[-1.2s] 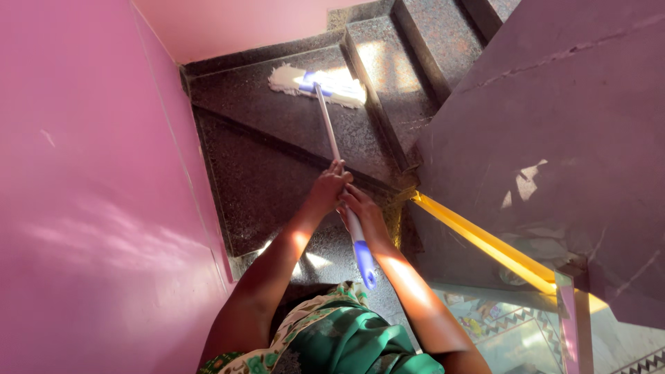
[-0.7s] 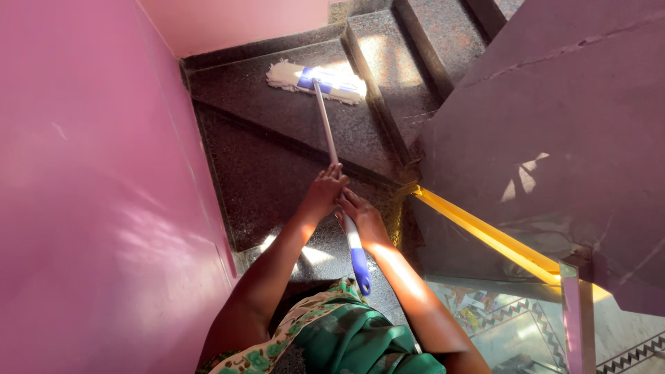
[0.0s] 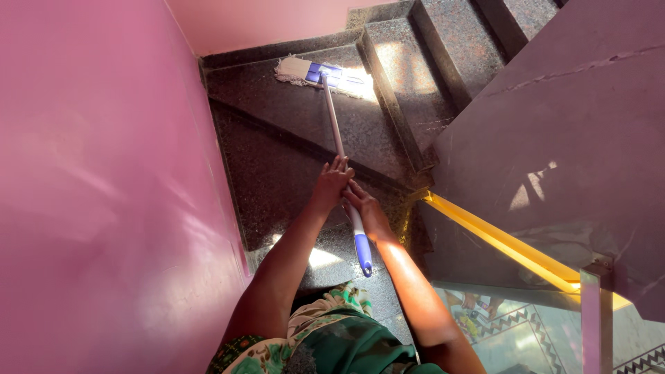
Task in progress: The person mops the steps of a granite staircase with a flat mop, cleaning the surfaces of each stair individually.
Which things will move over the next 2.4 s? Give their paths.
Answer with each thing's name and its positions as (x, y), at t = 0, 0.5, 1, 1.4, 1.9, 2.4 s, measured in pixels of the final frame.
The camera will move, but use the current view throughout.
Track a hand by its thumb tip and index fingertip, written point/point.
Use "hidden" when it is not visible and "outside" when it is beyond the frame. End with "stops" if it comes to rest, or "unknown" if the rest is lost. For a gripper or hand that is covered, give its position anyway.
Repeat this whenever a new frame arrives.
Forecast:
flat mop with white and blue head and long handle: (338, 137) (330, 155) (309, 139) (306, 153) (295, 135) (311, 155)
left hand: (348, 183)/(350, 173) (354, 208)/(353, 198) (327, 180)/(326, 176) (340, 202)/(335, 195) (314, 177)/(312, 174) (345, 205)/(338, 202)
right hand: (344, 205)/(340, 193) (351, 236)/(348, 223) (324, 208)/(317, 196) (335, 237)/(328, 218) (316, 206)/(307, 199) (346, 233)/(336, 222)

